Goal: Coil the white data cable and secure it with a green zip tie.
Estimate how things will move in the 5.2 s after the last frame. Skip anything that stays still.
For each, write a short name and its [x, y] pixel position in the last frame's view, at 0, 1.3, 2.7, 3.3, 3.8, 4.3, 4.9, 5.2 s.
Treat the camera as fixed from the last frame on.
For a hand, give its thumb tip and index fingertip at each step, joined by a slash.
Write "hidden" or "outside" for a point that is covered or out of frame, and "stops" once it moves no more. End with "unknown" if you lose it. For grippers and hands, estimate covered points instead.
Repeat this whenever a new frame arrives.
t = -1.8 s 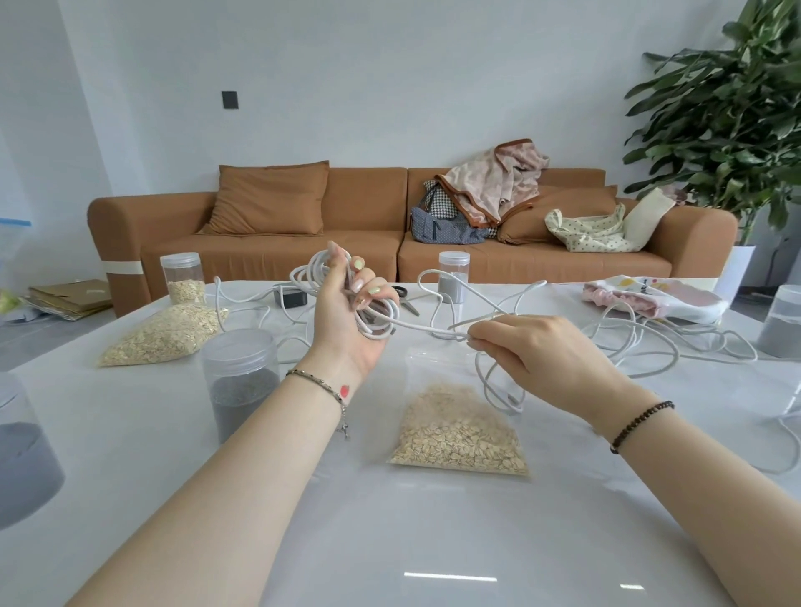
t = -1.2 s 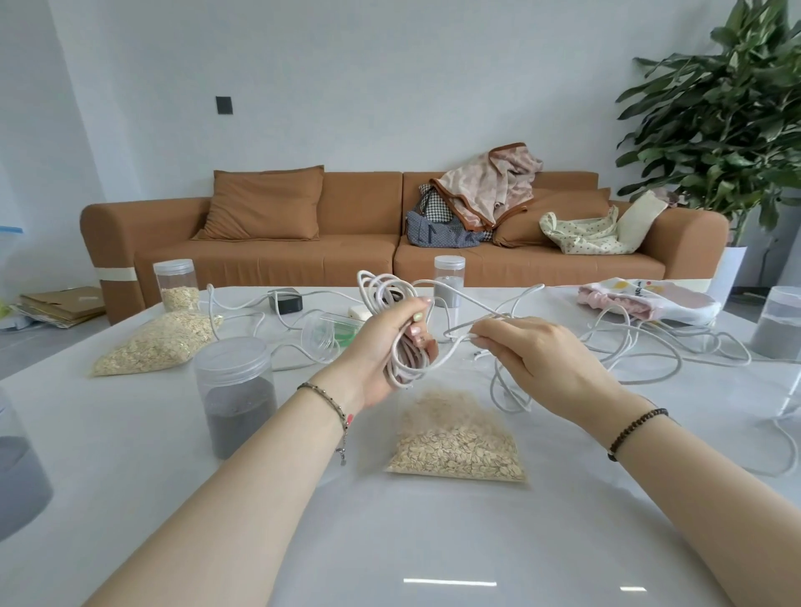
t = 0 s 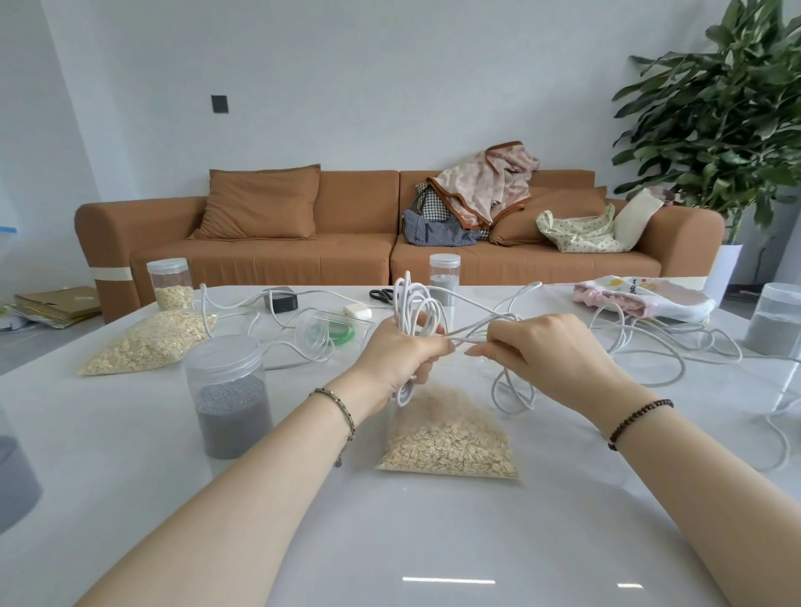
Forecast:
white data cable: [417, 320] [423, 351] [340, 289] [367, 302] [385, 323] [414, 311] [462, 357] [456, 359]
left hand: [448, 352]/[432, 347] [451, 355]/[466, 345] [372, 283]/[357, 294] [398, 293]/[382, 306] [414, 305]/[395, 327] [462, 336]/[426, 332] [497, 394]/[477, 381] [494, 392]/[478, 381]
right hand: [476, 343]/[521, 353] [513, 296]/[519, 309] [509, 308]/[546, 332] [504, 327]/[554, 258] [483, 317]/[479, 315] [487, 292]/[487, 258] [446, 321]/[439, 294] [443, 315]/[433, 303]

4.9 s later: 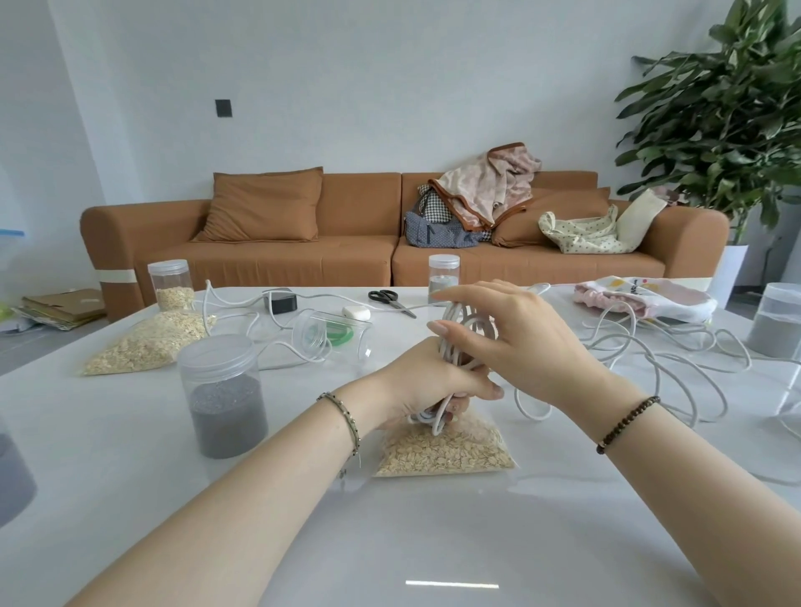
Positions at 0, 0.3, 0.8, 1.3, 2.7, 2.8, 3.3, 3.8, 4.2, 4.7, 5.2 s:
white data cable: [456, 357] [450, 359] [469, 357] [481, 343] [402, 321] [405, 322] [416, 324] [388, 315] [364, 304] [337, 295] [379, 301]
left hand: [491, 394]/[470, 381] [488, 392]/[472, 381] [511, 403]/[490, 397] [503, 376]/[494, 380] [428, 282]/[440, 321] [438, 288]/[441, 321] [429, 319]/[428, 341] [393, 284]/[405, 316] [352, 266]/[376, 298] [312, 259]/[346, 279] [375, 260]/[390, 299]
right hand: [438, 319]/[434, 293] [436, 314]/[427, 303] [444, 323]/[482, 332] [457, 310]/[492, 323] [457, 324]/[468, 332] [453, 329]/[462, 335] [431, 349]/[446, 356] [433, 347]/[445, 362] [449, 342]/[469, 364] [465, 341]/[469, 364] [473, 340]/[489, 360]

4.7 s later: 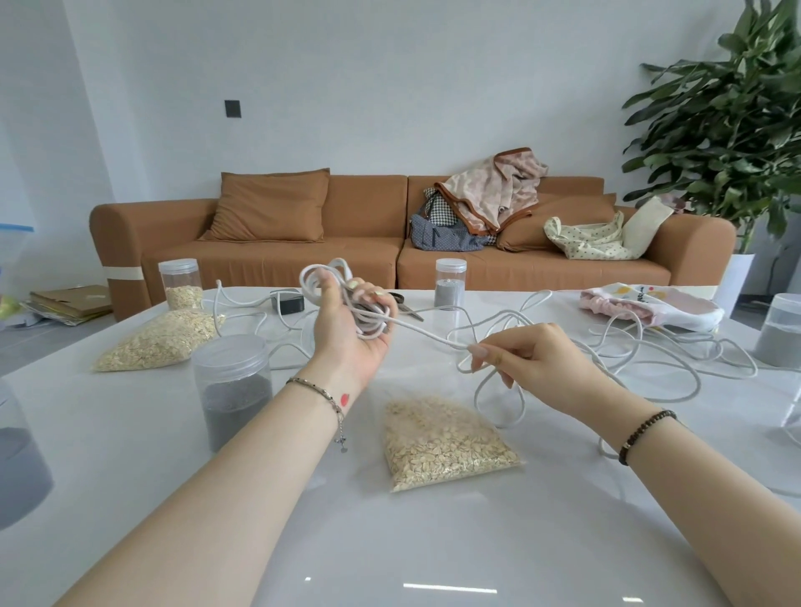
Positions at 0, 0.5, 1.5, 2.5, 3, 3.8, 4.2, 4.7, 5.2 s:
white data cable: [349, 298] [390, 305] [438, 351] [442, 342] [435, 346] [458, 348] [402, 298] [373, 297] [411, 302]
left hand: [324, 263]/[358, 282] [387, 264]/[401, 303] [477, 372]/[472, 373] [422, 280]/[453, 355] [433, 296]/[444, 361] [474, 311]/[466, 371] [401, 266]/[410, 315] [371, 266]/[383, 311] [429, 270]/[424, 322]
right hand: [475, 346]/[477, 369] [482, 346]/[497, 366] [484, 330]/[497, 345] [492, 316]/[502, 333] [496, 319]/[501, 327] [507, 312]/[509, 319] [500, 322]/[539, 342] [537, 303]/[551, 326] [515, 311]/[507, 322]

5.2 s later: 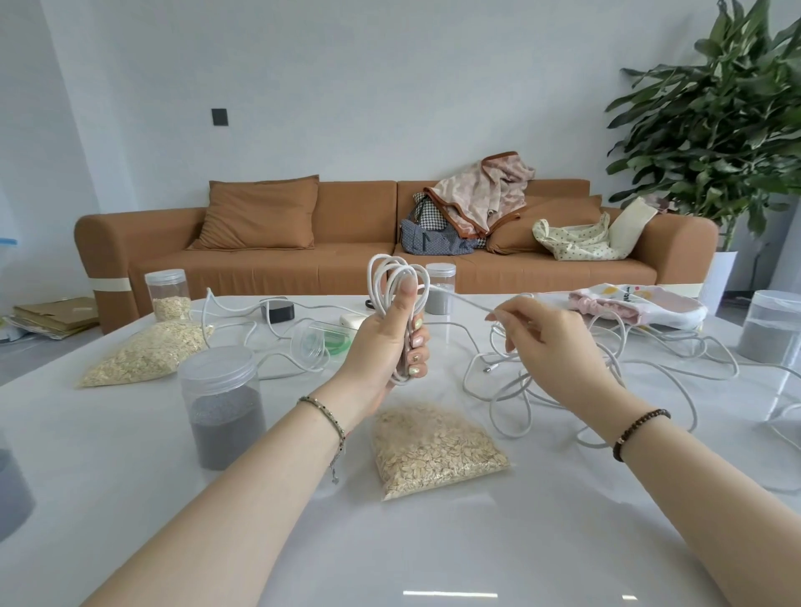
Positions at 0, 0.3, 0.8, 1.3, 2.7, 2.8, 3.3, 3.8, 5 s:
white data cable: [399, 308] [408, 336] [421, 351] [396, 322] [416, 339] [423, 349] [419, 351] [424, 349] [380, 308]
left hand: [415, 276]/[412, 327] [400, 284]/[419, 343] [453, 312]/[441, 359] [400, 301]/[415, 332] [450, 318]/[445, 342] [460, 328]/[461, 343] [454, 337]/[446, 353] [467, 354]/[463, 355] [414, 286]/[395, 320]
right hand: [502, 315]/[494, 326] [496, 306]/[485, 308] [454, 341]/[448, 338] [441, 354]/[454, 363] [484, 329]/[484, 332] [480, 330]/[481, 339] [475, 338]/[479, 351] [472, 333]/[471, 344] [481, 344]/[507, 358]

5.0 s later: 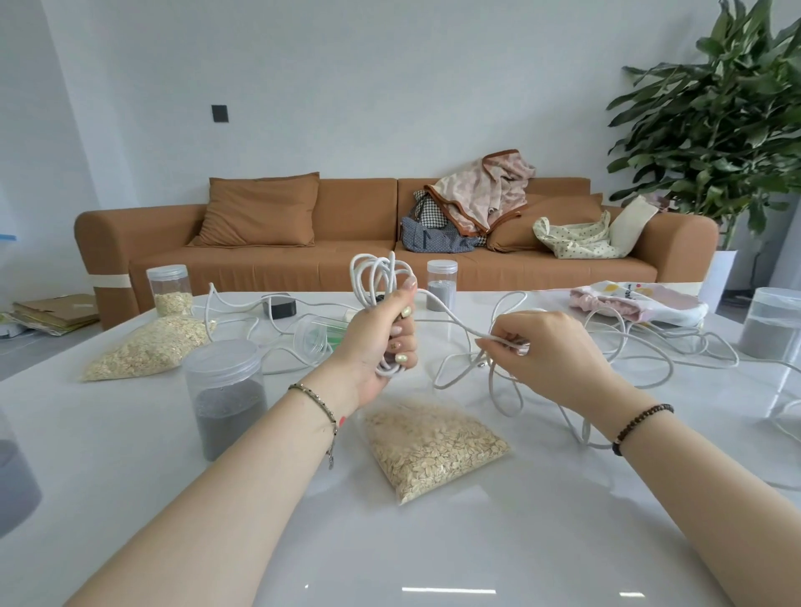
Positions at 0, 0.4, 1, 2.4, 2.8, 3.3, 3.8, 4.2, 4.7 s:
white data cable: [383, 303] [339, 276] [387, 292] [422, 311] [383, 292] [391, 300] [405, 312] [390, 309] [395, 310]
left hand: [417, 281]/[399, 315] [365, 245]/[359, 282] [423, 274]/[414, 303] [469, 312]/[476, 298] [424, 273]/[429, 283] [444, 289]/[439, 297] [446, 310]/[437, 328] [428, 290]/[428, 321] [445, 305]/[439, 327]
right hand: [484, 339]/[510, 353] [524, 353]/[545, 357] [498, 366]/[451, 315] [469, 327]/[469, 339] [466, 329]/[466, 340] [467, 328]/[459, 337] [457, 346]/[450, 354] [450, 350]/[450, 350] [463, 343]/[459, 351]

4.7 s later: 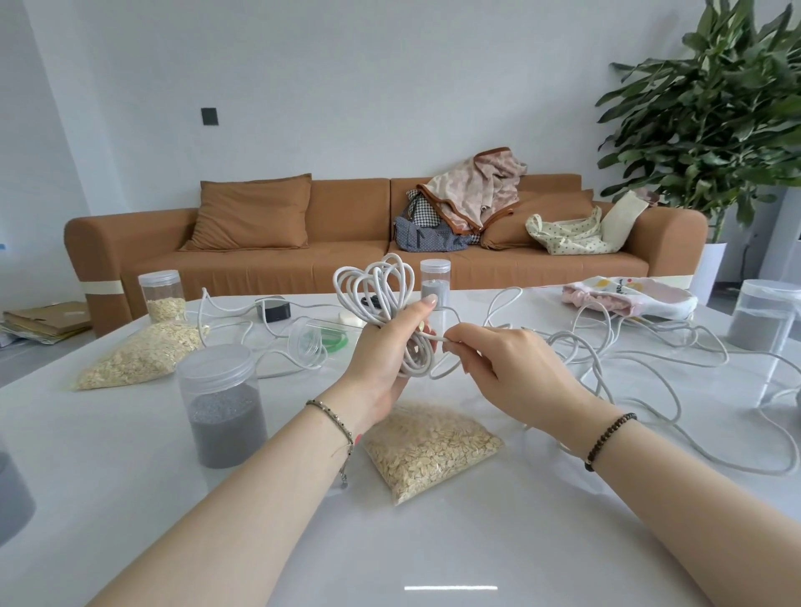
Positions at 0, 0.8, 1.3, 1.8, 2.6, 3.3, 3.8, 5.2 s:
white data cable: [388, 310] [348, 293] [411, 334] [413, 337] [414, 329] [347, 273] [385, 292] [421, 321]
left hand: [438, 304]/[432, 327] [380, 271]/[375, 302] [445, 336]/[427, 353] [447, 329]/[441, 356] [447, 320]/[447, 354] [369, 244]/[369, 287] [423, 271]/[415, 299] [464, 331]/[459, 333]
right hand: [456, 342]/[452, 349] [456, 351]/[468, 362] [456, 354]/[491, 356] [452, 352]/[485, 356] [468, 332]/[518, 346] [486, 307]/[521, 339] [495, 293]/[505, 310] [494, 300]/[489, 309]

